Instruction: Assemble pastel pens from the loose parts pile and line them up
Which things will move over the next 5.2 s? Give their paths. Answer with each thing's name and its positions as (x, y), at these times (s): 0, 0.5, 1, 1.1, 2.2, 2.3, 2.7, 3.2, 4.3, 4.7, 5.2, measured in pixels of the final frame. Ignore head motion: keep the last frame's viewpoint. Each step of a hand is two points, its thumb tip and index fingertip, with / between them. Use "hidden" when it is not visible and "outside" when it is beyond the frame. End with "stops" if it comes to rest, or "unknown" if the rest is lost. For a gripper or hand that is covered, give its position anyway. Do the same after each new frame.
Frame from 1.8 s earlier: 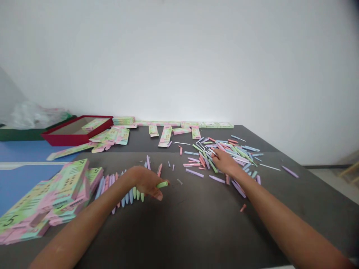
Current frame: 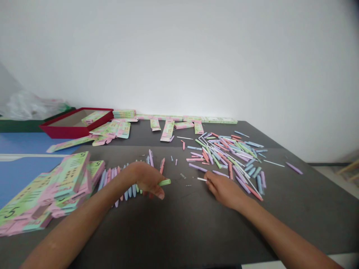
green pen upper barrel: (164, 182) (164, 184) (165, 185) (165, 185) (166, 187) (166, 188) (167, 189) (168, 189) (165, 181) stops
white pen refill: (204, 180) (202, 183) (203, 185) (203, 186) (201, 189) (200, 189) (196, 190) (192, 191) (182, 170) (183, 167) (169, 178)
small metal spring: (188, 185) (188, 185) (188, 185) (188, 185) (189, 190) (187, 190) (184, 190) (182, 191) hidden hidden hidden
left hand: (160, 199)/(165, 193) (159, 200)/(168, 187) (159, 201)/(167, 188) (160, 201)/(167, 189) (161, 203)/(167, 186) (161, 203)/(168, 186) (161, 206)/(169, 187) (161, 206)/(169, 187) (159, 198)/(167, 187) (157, 196)/(159, 193) (159, 197)/(156, 197)
right hand: (207, 181)/(206, 183) (206, 183)/(207, 186) (207, 185)/(208, 189) (207, 186)/(208, 189) (205, 189)/(206, 192) (204, 190)/(204, 193) (200, 191)/(200, 192) (196, 191)/(196, 194) (182, 169)/(184, 168) (184, 166)/(186, 165) (164, 182)/(167, 180)

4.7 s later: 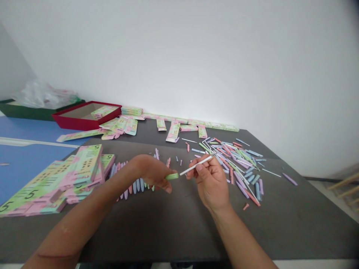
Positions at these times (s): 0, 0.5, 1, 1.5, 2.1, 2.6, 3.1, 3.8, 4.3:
green pen upper barrel: (172, 176) (172, 177) (173, 175) (173, 166) (174, 164) (174, 165) (174, 168) (173, 169) (173, 171)
white pen refill: (196, 166) (181, 175) (181, 174) (180, 165) (179, 159) (180, 162) (180, 165) (180, 167) (179, 169)
left hand: (167, 191)/(168, 189) (168, 192)/(165, 192) (165, 189)/(171, 189) (174, 183)/(178, 181) (172, 182)/(169, 182) (174, 181)/(174, 185) (171, 182)/(173, 179) (171, 187)/(164, 186) (169, 188)/(164, 186)
right hand: (197, 165)/(198, 165) (177, 178)/(180, 176) (178, 180)/(178, 173) (172, 169)/(173, 167) (173, 167)/(172, 164) (175, 168)/(197, 147) (174, 170)/(189, 151) (185, 168)/(185, 159) (182, 168)/(179, 169)

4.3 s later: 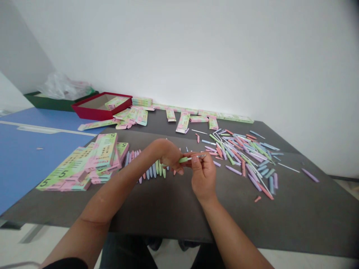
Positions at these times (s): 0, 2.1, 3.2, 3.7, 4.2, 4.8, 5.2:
green pen upper barrel: (183, 160) hidden (172, 159) (172, 160) (174, 161) stops
white pen refill: (190, 158) hidden (178, 158) (179, 159) (181, 160) stops
green pen tapered lower barrel: hidden hidden hidden hidden hidden (216, 148) (210, 154)
right hand: (194, 157)/(190, 158) (217, 167)/(217, 159) (255, 155)/(253, 157) (237, 145)/(237, 147) (221, 147)/(223, 147) (216, 149)/(213, 148) (211, 157)/(207, 153)

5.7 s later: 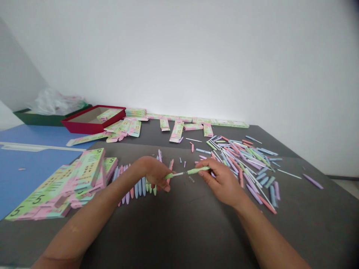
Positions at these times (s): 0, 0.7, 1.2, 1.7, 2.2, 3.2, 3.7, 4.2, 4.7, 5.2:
green pen upper barrel: (169, 176) (173, 180) (173, 181) (174, 182) (175, 183) (176, 185) (178, 186) (175, 186) (177, 185) (183, 182)
green pen tapered lower barrel: (199, 170) (187, 177) (188, 178) (189, 178) (191, 180) (191, 182) (192, 182) (190, 183) (190, 180) (198, 177)
left hand: (166, 192)/(166, 190) (167, 195)/(166, 195) (167, 196)/(171, 192) (166, 197)/(170, 194) (168, 199)/(169, 197) (170, 202)/(170, 199) (171, 202)/(175, 196) (168, 204)/(173, 195) (170, 204)/(174, 191) (180, 199)/(181, 191)
right hand: (200, 172)/(196, 169) (189, 180)/(186, 178) (187, 182)/(184, 180) (185, 185)/(185, 173) (185, 185)/(187, 179) (188, 187)/(192, 186) (190, 190)/(188, 182) (185, 192)/(184, 181) (187, 185)/(188, 184) (186, 188)/(183, 182)

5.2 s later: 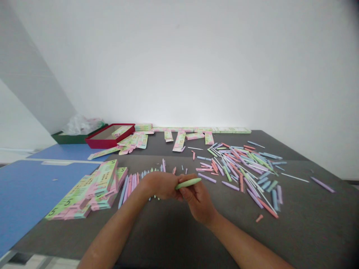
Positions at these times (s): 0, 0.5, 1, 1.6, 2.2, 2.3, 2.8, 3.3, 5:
green pen upper barrel: (182, 185) (186, 181) (190, 179) (188, 180) (187, 181) (185, 182) (187, 181) (184, 183) (191, 175)
green pen tapered lower barrel: (194, 181) (197, 172) (204, 164) (204, 165) (203, 166) (201, 167) (204, 166) (201, 168) (208, 164)
left hand: (180, 200)/(181, 194) (191, 200)/(192, 171) (187, 194)/(184, 167) (180, 206)/(186, 170) (174, 206)/(186, 169) (170, 207)/(187, 171) (179, 202)/(189, 173) unknown
right hand: (182, 189)/(180, 184) (191, 174)/(189, 175) (201, 165)/(200, 167) (201, 168)/(198, 169) (199, 170)/(196, 171) (198, 171)/(195, 172) (200, 170)/(197, 170) (197, 172)/(194, 173) (203, 166)/(202, 168)

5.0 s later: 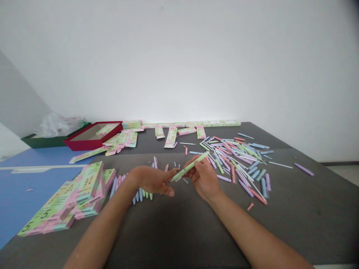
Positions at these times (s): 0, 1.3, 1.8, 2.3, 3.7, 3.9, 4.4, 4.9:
green pen upper barrel: (182, 173) (142, 169) (139, 169) stops
green pen tapered lower barrel: (200, 159) hidden hidden (138, 180) stops
coral pink pen: (167, 168) (167, 168) (167, 168) hidden (185, 169) (187, 167) (187, 168) (189, 172)
left hand: (173, 197)/(181, 170) (141, 199)/(153, 173) (147, 212)/(161, 181) unknown
right hand: (195, 162)/(194, 163) (144, 183)/(142, 180) (139, 186)/(138, 173) (152, 173)/(150, 164) (184, 170)/(185, 152) (187, 169)/(187, 151) stops

